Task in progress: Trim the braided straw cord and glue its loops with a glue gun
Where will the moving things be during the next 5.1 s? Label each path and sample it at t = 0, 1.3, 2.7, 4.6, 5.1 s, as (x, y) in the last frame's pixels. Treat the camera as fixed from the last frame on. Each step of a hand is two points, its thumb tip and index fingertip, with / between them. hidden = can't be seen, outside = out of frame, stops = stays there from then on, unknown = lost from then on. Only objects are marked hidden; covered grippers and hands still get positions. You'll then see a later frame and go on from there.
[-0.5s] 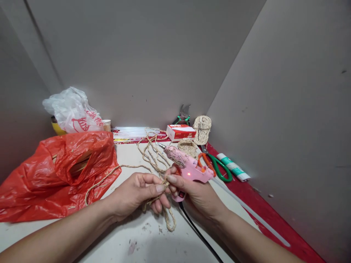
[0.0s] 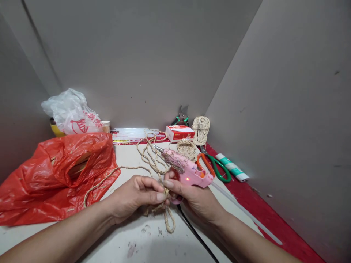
pink hot glue gun: (186, 171) (180, 178) (179, 180) hidden (176, 182)
braided straw cord: (166, 195) (144, 183) (143, 184) (150, 184) (150, 184)
left hand: (167, 197)/(164, 197) (148, 166)/(147, 157) (147, 165)/(146, 157) (144, 164)/(143, 153) (144, 162)/(142, 152)
right hand: (165, 180)/(169, 183) (163, 181)/(160, 166) (162, 185)/(160, 180) unknown

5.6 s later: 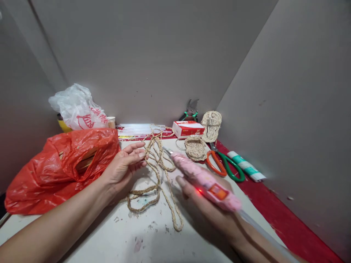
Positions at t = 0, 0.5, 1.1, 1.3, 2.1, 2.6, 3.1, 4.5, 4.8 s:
pink hot glue gun: (192, 170) (197, 163) (191, 163) (188, 162) stops
braided straw cord: (156, 175) (152, 173) (168, 172) (167, 173) (170, 184) (170, 184) (172, 185) (173, 184) (171, 181)
left hand: (146, 155)/(144, 145) (145, 154)/(142, 143) (162, 176)/(161, 155) (163, 177)/(162, 156) (168, 184)/(168, 164) (170, 186)/(171, 173) (171, 191)/(173, 172) (178, 191)/(175, 191) (177, 185)/(173, 185)

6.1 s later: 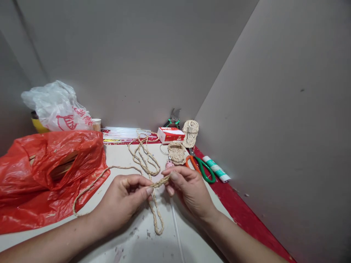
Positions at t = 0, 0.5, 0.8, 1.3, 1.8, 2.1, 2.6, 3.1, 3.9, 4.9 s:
pink hot glue gun: (169, 166) (169, 166) (169, 166) (169, 166) (169, 166) (171, 176) (218, 173) (210, 183) (232, 181) (274, 180)
braided straw cord: (157, 185) (157, 183) (157, 182) (159, 183) (136, 184) (132, 184) (135, 172) (149, 188) (166, 199) (166, 199)
left hand: (155, 190)/(157, 194) (153, 188)/(156, 195) (152, 182)/(157, 188) (157, 187)/(156, 196) (140, 170)/(139, 177) (138, 168)/(135, 170) (139, 173)/(136, 175) (141, 188)/(142, 184) (132, 164)/(116, 178) (139, 154)/(138, 148)
right hand: (170, 174)/(163, 174) (176, 173)/(158, 162) (161, 183)/(158, 180) (161, 180)/(159, 181) (173, 170)/(169, 172) (184, 185)/(183, 185) (209, 196)/(199, 177) (193, 189)/(184, 197) (211, 174)/(202, 185) (242, 170)/(232, 179)

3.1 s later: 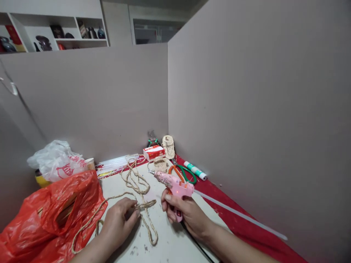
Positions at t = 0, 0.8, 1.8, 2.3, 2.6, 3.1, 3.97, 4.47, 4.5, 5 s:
pink hot glue gun: (175, 187) (191, 180) (211, 171) (210, 171) (214, 168) (201, 174) (222, 169) (204, 176) (203, 176) (195, 182)
left hand: (136, 210)/(138, 207) (122, 190)/(112, 205) (132, 180)/(130, 175) (162, 174)/(159, 168) (160, 179)/(161, 176) (161, 177)/(163, 177) (164, 186)/(167, 182) (145, 206)/(145, 204) (145, 204)/(145, 203) (144, 198)/(146, 202)
right hand: (165, 195)/(165, 205) (177, 180)/(176, 191) (193, 170)/(192, 179) (193, 168)/(192, 177) (196, 167)/(195, 176) (188, 173)/(187, 180) (200, 170)/(201, 174) (186, 178)/(187, 183) (185, 178)/(186, 183) (179, 187)/(180, 192)

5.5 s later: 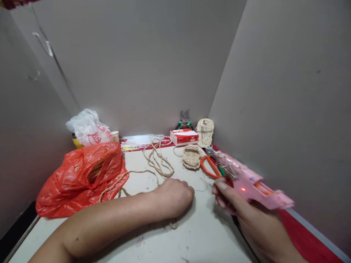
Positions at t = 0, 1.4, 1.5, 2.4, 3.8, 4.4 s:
pink hot glue gun: (248, 184) (257, 181) (258, 181) (247, 175) (225, 187) (237, 191)
white paper tissue: (184, 132) (184, 132) (184, 132) (181, 115) (203, 152) (210, 153)
left hand: (183, 200)/(185, 198) (151, 153)/(150, 158) (153, 148)/(152, 151) (173, 110)/(171, 109) (201, 168)/(208, 172) (212, 182)/(232, 172)

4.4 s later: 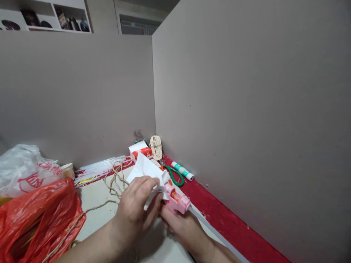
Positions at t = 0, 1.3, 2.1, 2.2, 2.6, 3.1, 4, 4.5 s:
pink hot glue gun: (175, 199) (175, 201) (177, 195) (177, 197) (175, 198) (184, 190) (175, 192) (187, 187)
white paper tissue: (148, 172) (141, 169) (133, 165) (135, 167) (136, 172) (144, 185) (140, 180) (144, 188)
left hand: (155, 198)/(161, 186) (150, 191)/(158, 189) (141, 181)/(144, 181) (146, 186)/(151, 181) (147, 186)/(151, 188) (155, 201)/(161, 202) (148, 195)/(154, 186) (154, 205)/(161, 200)
right hand: (159, 205)/(166, 213) (159, 209)/(161, 219) (160, 203)/(160, 213) (159, 204)/(159, 213) (157, 207)/(161, 219) (167, 197)/(167, 210) (167, 202)/(163, 215) (175, 197)/(171, 208)

